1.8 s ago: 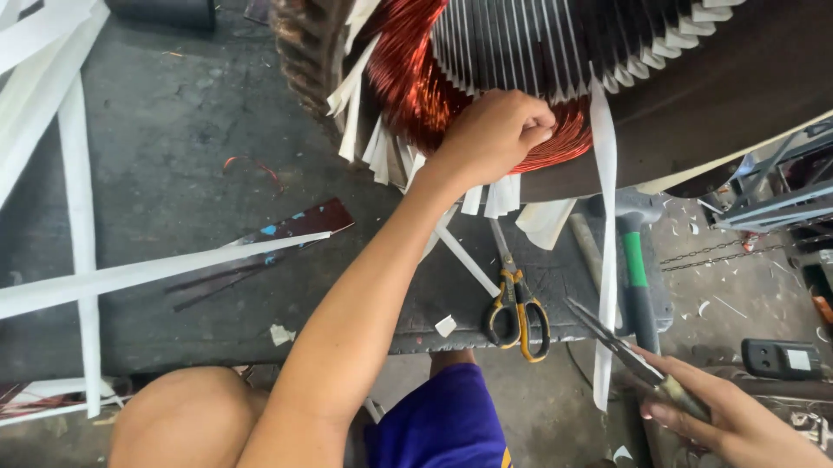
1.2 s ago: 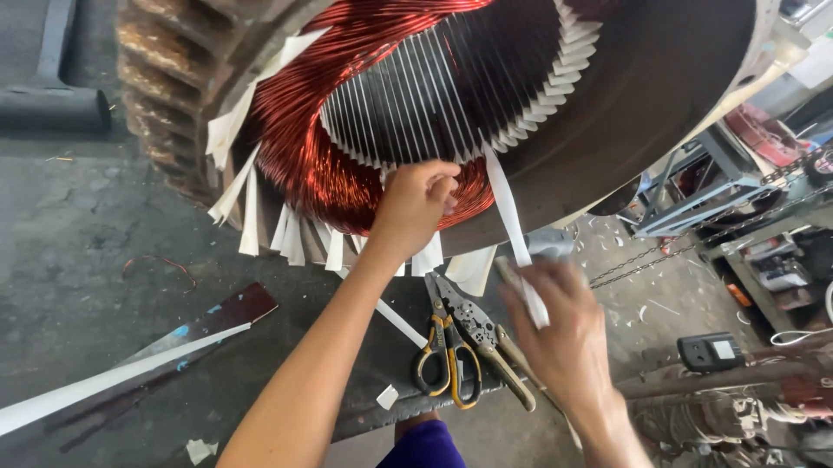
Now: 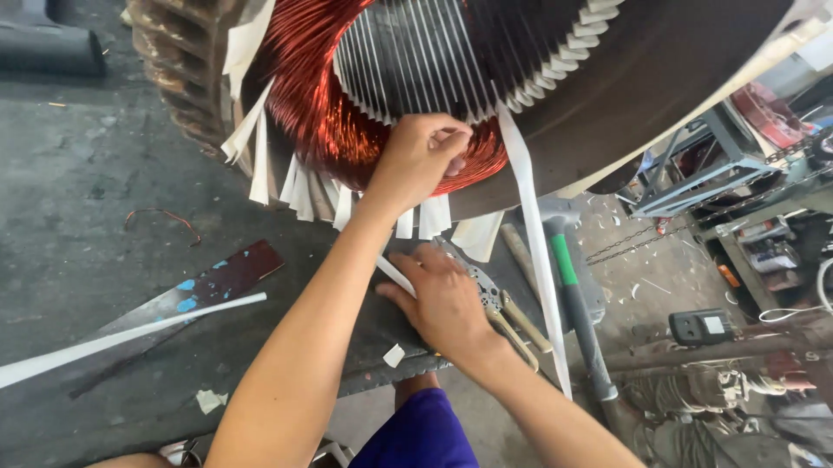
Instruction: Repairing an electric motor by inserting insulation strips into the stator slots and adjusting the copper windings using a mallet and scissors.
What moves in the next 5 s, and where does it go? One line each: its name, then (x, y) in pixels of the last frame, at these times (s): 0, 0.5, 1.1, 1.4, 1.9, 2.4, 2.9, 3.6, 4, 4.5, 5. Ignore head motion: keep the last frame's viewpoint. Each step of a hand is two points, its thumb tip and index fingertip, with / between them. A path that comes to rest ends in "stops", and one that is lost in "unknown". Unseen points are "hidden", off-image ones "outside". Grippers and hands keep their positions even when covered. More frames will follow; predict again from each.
white insulation strip: (538, 247) (538, 247) (539, 257) (531, 255) (544, 271) (550, 285) (537, 271) (540, 279) (538, 264) (512, 126) (538, 261)
shorter white insulation strip: (396, 276) (557, 229) (625, 272) hidden hidden hidden hidden hidden hidden hidden hidden
left hand: (470, 141)/(476, 133) (505, 150)/(498, 173) (478, 117)/(492, 141) (496, 124)/(498, 141) (502, 132)/(515, 142) (497, 135)/(506, 127) (494, 136)/(508, 129) (486, 133)/(502, 151) stops
right hand: (391, 279)/(400, 266) (593, 278)/(600, 266) (524, 146)/(527, 136) (516, 154)/(521, 147) (512, 152)/(522, 143) (511, 153)/(518, 143) (506, 138)/(515, 135) (506, 146)/(522, 143) (505, 140)/(523, 142) (503, 125)/(522, 131) (500, 115)/(511, 126)

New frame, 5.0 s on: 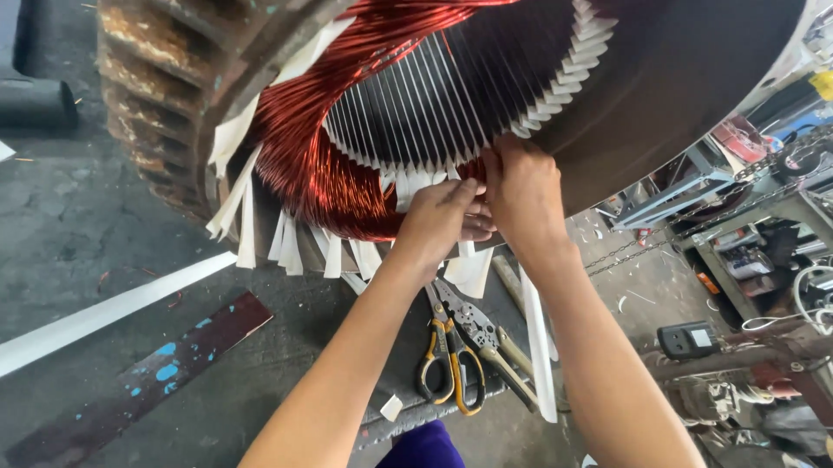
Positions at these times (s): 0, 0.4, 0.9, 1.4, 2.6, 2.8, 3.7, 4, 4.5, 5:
wire stripper pliers with beige handles: (492, 342) (492, 342) (492, 342) (492, 342) (492, 342) (492, 342) (492, 342) (492, 342) (507, 347) (522, 281)
white insulation strip: (531, 299) (529, 322) (523, 310) (528, 305) (501, 178) (492, 150) (489, 210) stops
left hand: (471, 181)/(485, 190) (475, 182)/(490, 192) (468, 175)/(485, 188) (473, 181)/(486, 192) (474, 179)/(484, 185) (474, 184)/(485, 191) (461, 179)/(471, 184) (435, 185)/(446, 192) (451, 191)/(456, 174) (478, 207)/(471, 175)
right hand: (486, 157)/(497, 166) (490, 165)/(499, 172) (489, 155)/(497, 166) (491, 151)/(501, 162) (493, 175)/(508, 166) (495, 158)/(508, 158) (511, 220)/(536, 181) (547, 384)/(545, 372) (515, 376)/(520, 334) (526, 341)/(529, 276)

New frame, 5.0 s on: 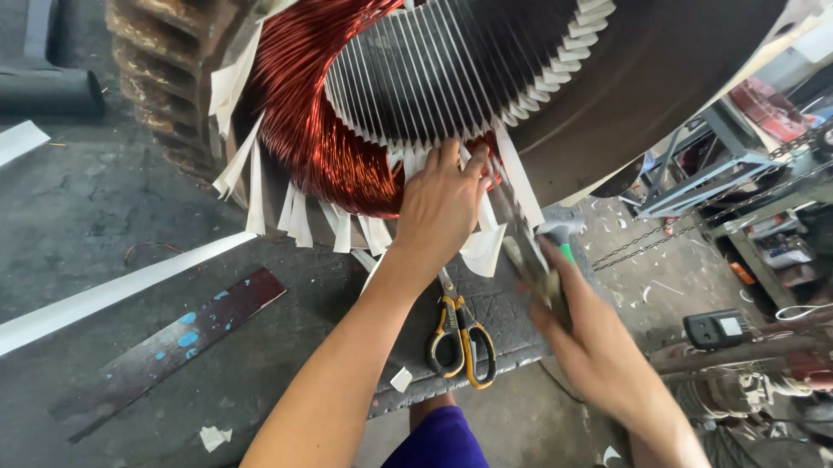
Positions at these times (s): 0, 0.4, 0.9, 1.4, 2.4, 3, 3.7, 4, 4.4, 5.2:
wire stripper pliers with beige handles: (531, 254) (528, 213) (526, 207) (513, 245) (508, 243) (515, 154) (393, 90) (393, 90) (393, 90) hidden
long white insulation strip: (117, 289) (117, 289) (117, 289) (117, 289) (117, 289) (117, 289) (117, 289) (117, 289) (117, 289) (373, 348)
left hand: (486, 180)/(479, 148) (479, 184)/(479, 153) (477, 184)/(478, 154) (457, 183)/(470, 151) (471, 185)/(463, 155) (470, 168)/(460, 159) (450, 150)/(456, 158) (459, 146)/(471, 154) (524, 307)/(504, 306) (373, 364)/(337, 404)
right hand: (534, 311)/(537, 247) (526, 251)/(532, 198) (521, 243)/(527, 189) (518, 288)/(530, 233) (501, 289)/(522, 236) (510, 200)/(515, 190) (476, 190)/(474, 173) (526, 320)/(515, 306) (541, 318)/(530, 316) (556, 336)/(544, 312)

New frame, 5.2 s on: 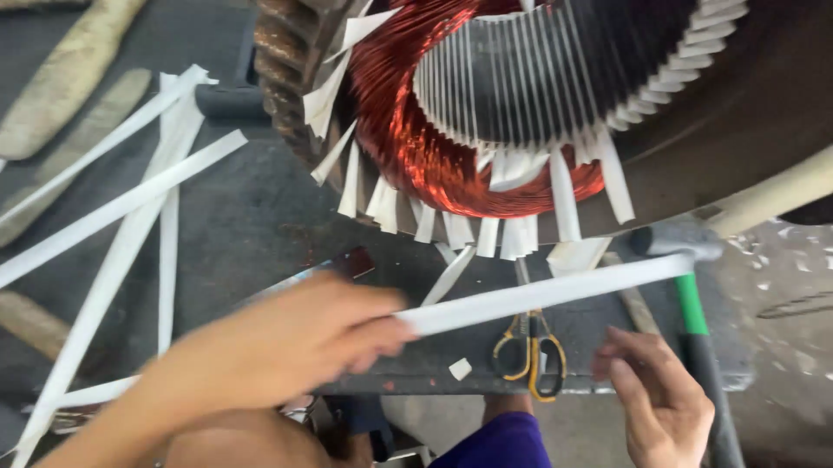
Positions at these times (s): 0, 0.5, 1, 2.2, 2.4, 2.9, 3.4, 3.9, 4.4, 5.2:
long white insulation strip: (416, 321) outside (543, 296) (583, 333) (600, 329) (589, 260) (569, 218) (565, 173) (581, 164) (576, 152)
left hand: (406, 332)/(375, 358) (763, 281)/(795, 258) (522, 142)/(533, 147) (608, 218)/(600, 213) (625, 229)/(608, 224) (615, 207)/(602, 220) (584, 183)/(595, 201) (581, 157)/(585, 158) (589, 206)/(567, 182) (593, 216)/(579, 169)

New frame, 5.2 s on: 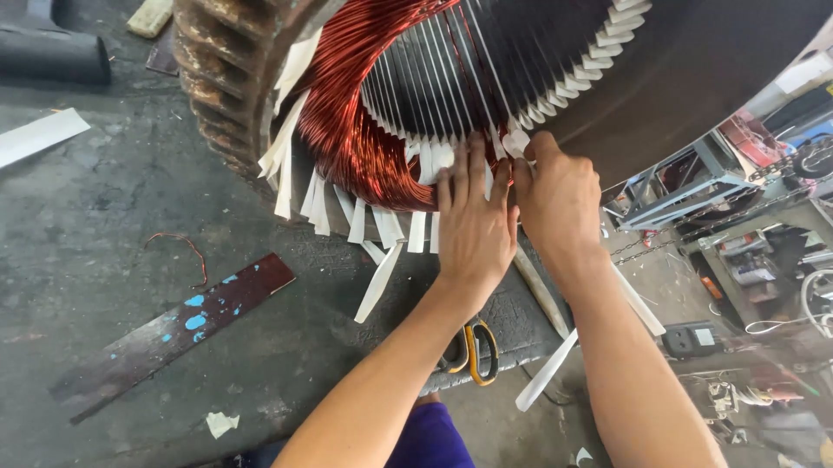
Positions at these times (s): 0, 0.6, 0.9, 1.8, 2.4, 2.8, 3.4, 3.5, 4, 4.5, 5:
long white insulation strip: (519, 146) (516, 146) (520, 144) (520, 145) (515, 143) (517, 143) (528, 159) (528, 159) (543, 165) (533, 156) (528, 164)
left hand: (518, 206)/(503, 163) (505, 210)/(502, 162) (521, 208)/(500, 161) (510, 206)/(499, 160) (494, 209)/(502, 160) (509, 200)/(500, 157) (523, 209)/(504, 162) (522, 207)/(509, 159) (511, 166)/(492, 128) (492, 167)/(497, 137) (490, 170)/(494, 148)
right hand: (521, 164)/(532, 160) (519, 165)/(529, 160) (523, 161)/(533, 157) (524, 165)/(535, 162) (515, 163)/(528, 163) (514, 163)/(528, 163) (530, 175)/(541, 171) (532, 175)/(544, 170) (554, 174)/(556, 172) (542, 165)/(547, 165) (537, 170)/(542, 170)

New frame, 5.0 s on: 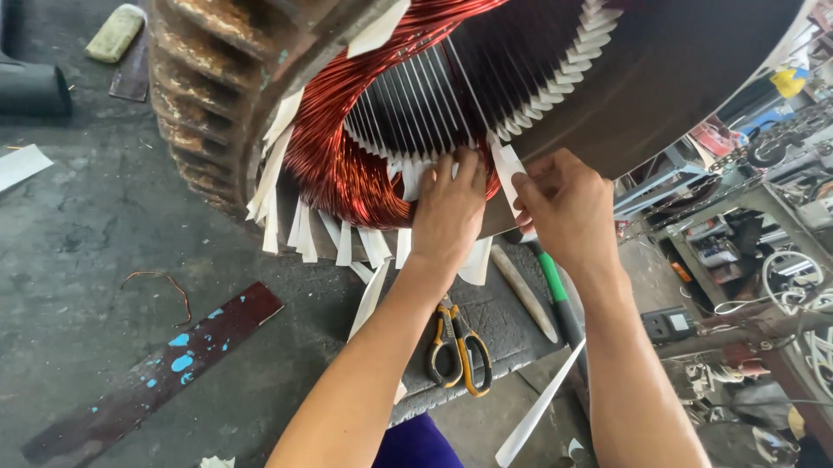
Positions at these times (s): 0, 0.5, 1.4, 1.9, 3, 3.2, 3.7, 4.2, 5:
long white insulation strip: (510, 175) (497, 158) (580, 304) (569, 165) (492, 151) (491, 152) (493, 152) (517, 371) (514, 364)
left hand: (473, 182)/(476, 160) (464, 187)/(477, 153) (509, 203)/(483, 174) (499, 200)/(491, 175) (486, 210)/(483, 177) (485, 210)/(483, 171) (483, 205)/(481, 176) stops
right hand: (520, 181)/(524, 180) (507, 169)/(513, 170) (550, 213)/(551, 209) (565, 191)/(579, 181) (495, 168)/(506, 164) (492, 169)/(501, 169) (495, 169)/(502, 167) (486, 155)/(494, 158) (488, 184)/(496, 166)

